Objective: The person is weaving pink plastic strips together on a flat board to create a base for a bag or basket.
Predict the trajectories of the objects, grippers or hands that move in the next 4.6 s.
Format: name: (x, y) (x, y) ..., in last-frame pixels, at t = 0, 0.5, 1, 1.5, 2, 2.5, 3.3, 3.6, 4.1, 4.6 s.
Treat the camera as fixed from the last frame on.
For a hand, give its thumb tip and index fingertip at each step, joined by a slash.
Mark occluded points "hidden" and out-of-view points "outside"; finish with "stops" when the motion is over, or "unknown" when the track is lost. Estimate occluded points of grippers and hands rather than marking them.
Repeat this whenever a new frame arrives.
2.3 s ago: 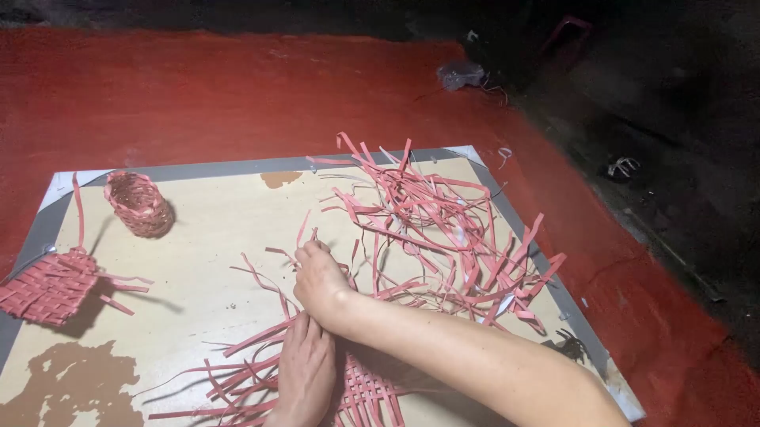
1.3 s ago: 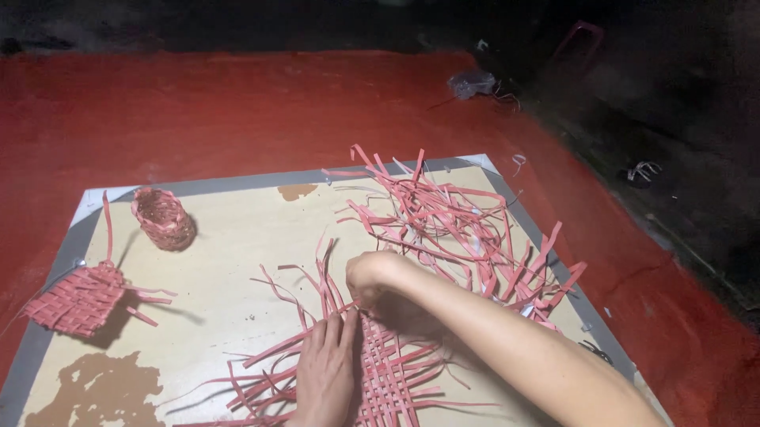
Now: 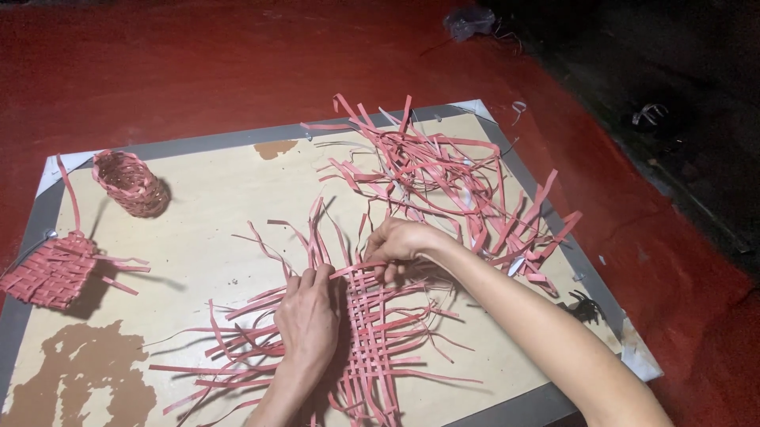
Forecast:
left hand: (338, 278)/(326, 276) (332, 288)/(334, 274) (341, 298)/(333, 271) (329, 311)/(341, 278) (345, 308)/(350, 271) (338, 307)/(343, 261) (343, 304)/(347, 264) (343, 304)/(348, 264) (342, 303)/(347, 266) (352, 297)/(343, 267)
right hand: (365, 266)/(368, 268) (373, 269)/(372, 270) (366, 274)/(359, 272) (364, 273)/(372, 270) (373, 263)/(357, 255) (370, 253)/(358, 250) (383, 301)/(382, 270) (376, 303)/(373, 273) (375, 300)/(368, 268) (370, 304)/(367, 276)

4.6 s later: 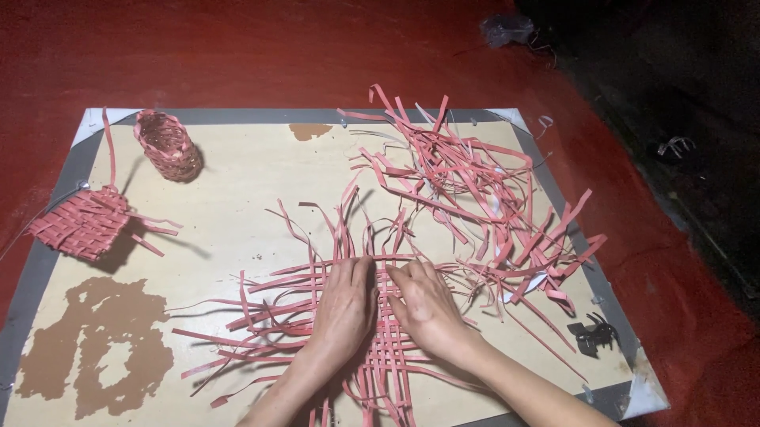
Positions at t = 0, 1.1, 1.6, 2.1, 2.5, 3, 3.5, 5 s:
thin pink plastic strip: (372, 257) (367, 258) (368, 258) (365, 259) (366, 258) (363, 258) (365, 260) (356, 257)
left hand: (374, 288)/(369, 257) (367, 293)/(379, 267) (364, 297)/(381, 259) (378, 292)/(393, 267) (372, 295)/(390, 269) (389, 300)/(388, 269) stops
right hand: (391, 298)/(390, 269) (393, 299)/(392, 258) (398, 306)/(388, 265) (401, 338)/(399, 307) (401, 348)/(393, 312) (400, 331)/(395, 316) (384, 247)/(383, 246) (377, 265)/(377, 259)

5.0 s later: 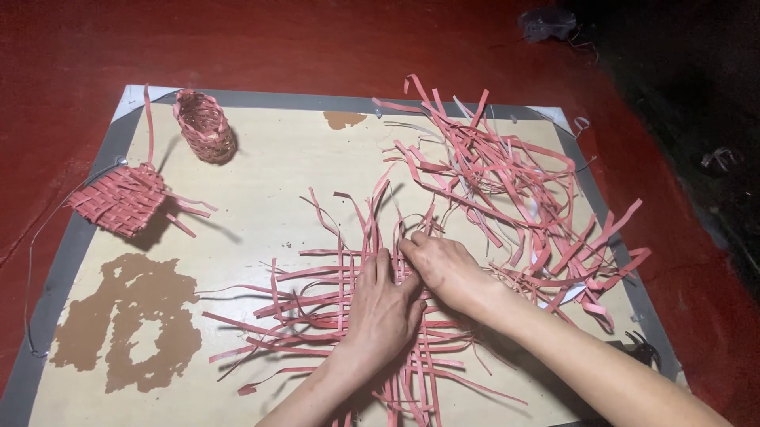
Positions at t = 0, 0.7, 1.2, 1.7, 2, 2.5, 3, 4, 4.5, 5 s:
right hand: (408, 263)/(408, 257) (415, 264)/(407, 255) (411, 250)/(405, 244) (408, 232)/(405, 235) (404, 239)/(402, 237) (403, 250)/(412, 252) (417, 237)/(424, 245) (416, 269)/(427, 213) (425, 297)/(445, 238) (446, 267)/(434, 252)

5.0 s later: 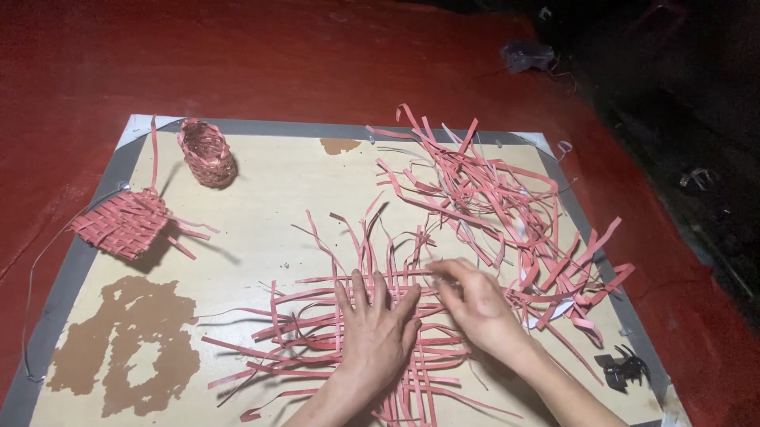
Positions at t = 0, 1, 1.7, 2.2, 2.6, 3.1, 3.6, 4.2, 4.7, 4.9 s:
thin pink plastic strip: (387, 274) (381, 276) (370, 275) (369, 276) (370, 277) (372, 277) (372, 278) (386, 276) stops
long pink plastic strip: hidden hidden hidden hidden hidden hidden hidden (524, 220) (506, 217) (505, 213)
left hand: (419, 320)/(417, 284) (414, 314)/(410, 278) (333, 303)/(345, 266) (334, 303)/(347, 271) (335, 305)/(347, 272) (332, 309)/(350, 272) (336, 307)/(350, 273) (370, 323)/(383, 289) stops
right hand: (439, 282)/(427, 269) (415, 287)/(410, 270) (387, 312)/(379, 269) (388, 313)/(379, 272) (385, 311)/(379, 273) (388, 311)/(382, 274) (386, 310)/(381, 274) (529, 222)/(518, 223) (513, 235)/(508, 239) (511, 218)/(510, 216)

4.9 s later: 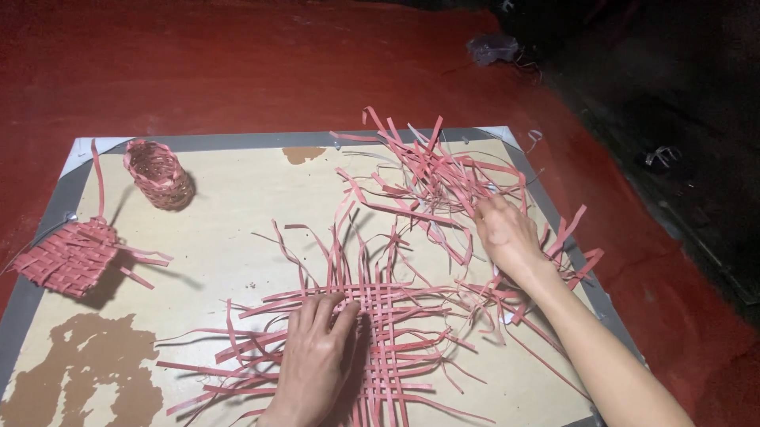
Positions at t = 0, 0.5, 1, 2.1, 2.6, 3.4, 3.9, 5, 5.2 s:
long pink plastic strip: (474, 211) (474, 212) (339, 293) (347, 320) (349, 322) (323, 335) (350, 316) (521, 359) (518, 343)
left hand: (340, 334)/(352, 302) (350, 327)/(354, 303) (339, 307)/(337, 264) (344, 323)/(362, 309) (345, 321)/(362, 305) (346, 325)/(363, 314) (345, 349)/(365, 329) (367, 364)/(379, 349) (374, 392)/(382, 373)
right hand: (479, 216)/(479, 214) (477, 213)/(483, 214) (423, 324)/(424, 321) (413, 332)/(401, 307) (396, 397)/(368, 326) (392, 312)/(374, 307) (380, 262)/(359, 268) (633, 345)/(589, 323) (589, 297)/(553, 261)

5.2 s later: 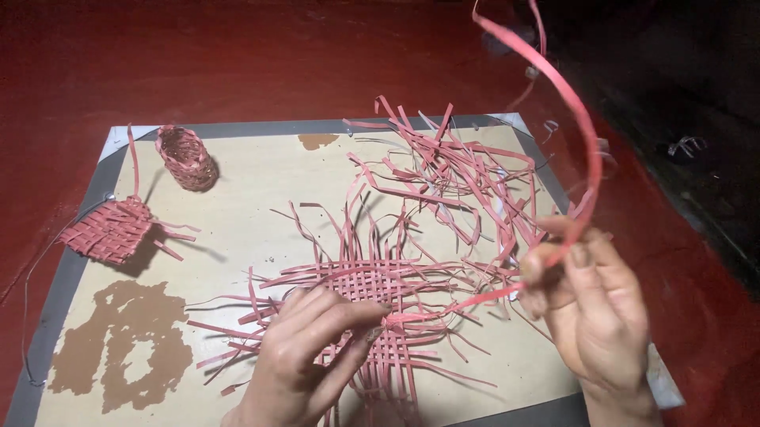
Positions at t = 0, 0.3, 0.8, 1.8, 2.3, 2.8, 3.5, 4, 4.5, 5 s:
long pink plastic strip: (505, 292) (403, 308) (389, 305) (415, 328) (437, 309) (351, 214) (401, 145) (414, 176) (421, 176) hidden
pink plastic strip: hidden hidden hidden hidden hidden hidden (511, 205) (507, 198) (509, 166) (516, 133)
left hand: (376, 331)/(383, 315) (377, 313)/(387, 295) (302, 316)/(316, 306) (377, 357)/(367, 307) unknown
right hand: (572, 253)/(542, 224) (439, 329)/(447, 295) (464, 300)/(460, 276) (418, 326)/(433, 311) (580, 257)/(588, 234) (552, 157)/(559, 165) (500, 196)/(502, 194) (491, 177)/(485, 181) (516, 158)/(505, 165) (512, 134)/(492, 136)

